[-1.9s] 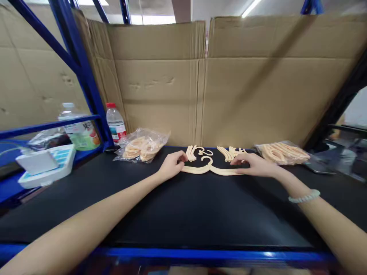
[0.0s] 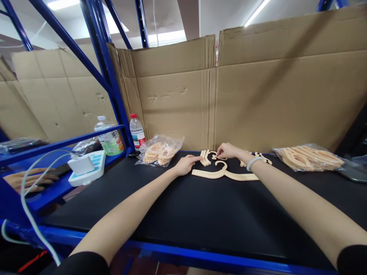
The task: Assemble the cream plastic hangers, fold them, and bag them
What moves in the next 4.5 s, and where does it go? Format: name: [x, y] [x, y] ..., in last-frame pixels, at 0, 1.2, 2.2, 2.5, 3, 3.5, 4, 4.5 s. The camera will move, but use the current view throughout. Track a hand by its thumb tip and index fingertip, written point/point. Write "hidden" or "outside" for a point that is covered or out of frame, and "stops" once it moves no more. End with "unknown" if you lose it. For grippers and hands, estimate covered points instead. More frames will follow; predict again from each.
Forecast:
cream hanger hook: [218, 157] [231, 167] [234, 164] stops
cream hanger arm: [202, 158] [197, 153] [209, 166] [207, 168] [209, 170] stops
left hand: [193, 163]/[203, 158] [197, 154]/[199, 156] [220, 171]/[215, 169] [220, 171]/[215, 170] [220, 173]/[216, 172] [221, 176]/[217, 176] [222, 176]/[218, 178] [224, 177]/[217, 177]
right hand: [219, 158]/[217, 158] [231, 166]/[226, 165] [229, 171]/[230, 169] [228, 170]/[229, 171] [227, 171]/[229, 174] stops

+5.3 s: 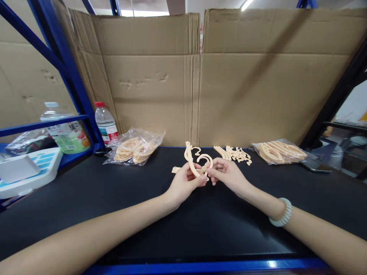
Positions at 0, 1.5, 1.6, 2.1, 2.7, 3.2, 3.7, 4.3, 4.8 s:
cream hanger hook: [206, 162] [202, 157] [202, 157] [199, 161] [197, 165] [197, 169] [196, 170] [197, 165] [198, 162]
cream hanger arm: [219, 151] [213, 155] [210, 151] [204, 151] [211, 150] [215, 157] [213, 160] [209, 162] [209, 160]
right hand: [206, 170]/[208, 169] [217, 156]/[215, 159] [218, 158]/[217, 153] [213, 162]/[211, 163] [211, 164]/[213, 163] [207, 172]/[206, 168] [206, 175]/[204, 171] [203, 180]/[202, 176] [202, 179]/[206, 175]

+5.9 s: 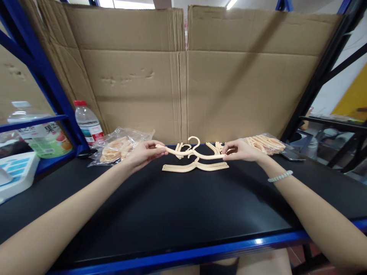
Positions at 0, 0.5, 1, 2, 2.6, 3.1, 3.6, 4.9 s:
cream hanger hook: [194, 144] [195, 160] [195, 161] [191, 158] stops
cream hanger arm: [175, 152] [180, 174] [179, 174] [182, 170] stops
cream hanger arm: [211, 157] [213, 172] [212, 172] [208, 169] stops
left hand: [167, 151]/[165, 149] [170, 174]/[165, 173] [168, 174]/[170, 169] [181, 171]/[183, 174] [180, 172]/[186, 167] [178, 173]/[183, 172] stops
right hand: [223, 159]/[224, 156] [227, 172]/[229, 168] [225, 170]/[227, 168] [208, 170]/[205, 168] [214, 161]/[210, 160] [223, 184]/[209, 182] [229, 188]/[212, 188] [233, 193]/[224, 196]

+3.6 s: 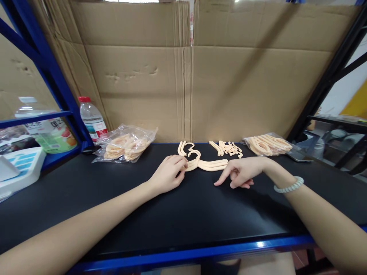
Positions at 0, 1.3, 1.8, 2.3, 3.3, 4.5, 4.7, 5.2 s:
cream hanger hook: [190, 146] [190, 146] [190, 146] [190, 146] [191, 147] [208, 144] [205, 147] [208, 146]
cream hanger arm: [179, 148] [179, 148] [179, 148] [179, 148] [179, 149] [167, 142] [183, 145] [187, 153]
left hand: [182, 171]/[186, 171] [183, 170]/[187, 171] [182, 171]/[187, 171] [179, 157]/[181, 158] [168, 156]/[181, 152] [171, 150]/[172, 150] [183, 154]/[183, 154] [187, 162]/[189, 150]
right hand: [233, 188]/[216, 186] [237, 193]/[228, 195] [259, 255]/[237, 230] [207, 199]/[210, 191] [189, 148]/[192, 149] [204, 153]/[208, 155] [199, 157]/[203, 159] [199, 157]/[203, 157]

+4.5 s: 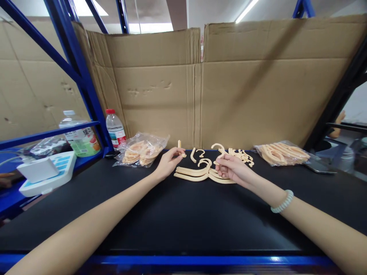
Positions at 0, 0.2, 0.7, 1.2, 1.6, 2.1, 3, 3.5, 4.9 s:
cream hanger hook: [219, 151] [215, 154] [219, 154] [216, 155] [211, 159] stops
cream hanger arm: [180, 148] [194, 152] [199, 159] [188, 167] [190, 170] [190, 172] [189, 168] [189, 168] [190, 163]
left hand: [183, 156]/[184, 156] [194, 160]/[194, 160] [199, 168]/[200, 157] [201, 172]/[193, 169] [204, 173]/[194, 175] [205, 175]/[195, 177] [204, 174]/[196, 173] [204, 174]/[197, 173] [209, 173]/[200, 166]
right hand: [215, 160]/[219, 162] [210, 164]/[213, 165] [210, 164]/[214, 164] [209, 166]/[211, 167] [208, 170]/[209, 172] [206, 174]/[210, 176] [205, 174]/[208, 177] [206, 172]/[212, 175] [207, 170]/[208, 172]

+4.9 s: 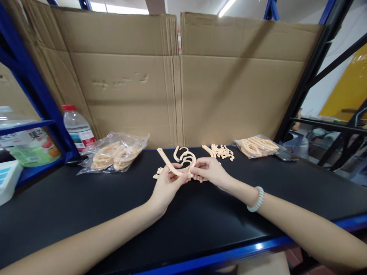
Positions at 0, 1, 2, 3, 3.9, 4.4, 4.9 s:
cream hanger hook: [190, 160] [188, 164] [186, 163] [181, 168] [180, 167] [183, 159] [191, 152]
cream hanger arm: [208, 150] [210, 153] [198, 152] [195, 157] [190, 163] [197, 154] [205, 166]
left hand: [190, 173]/[181, 167] [188, 173]/[180, 170] [189, 174]/[186, 173] [190, 181]/[186, 178] [188, 179]/[183, 177] [188, 173]/[184, 172] [161, 160]/[158, 158]
right hand: [187, 171]/[190, 173] [212, 142]/[210, 145] [193, 166]/[194, 164] [189, 176]/[188, 171] [184, 181]/[190, 179] [188, 173]/[191, 169] [211, 168]/[213, 164]

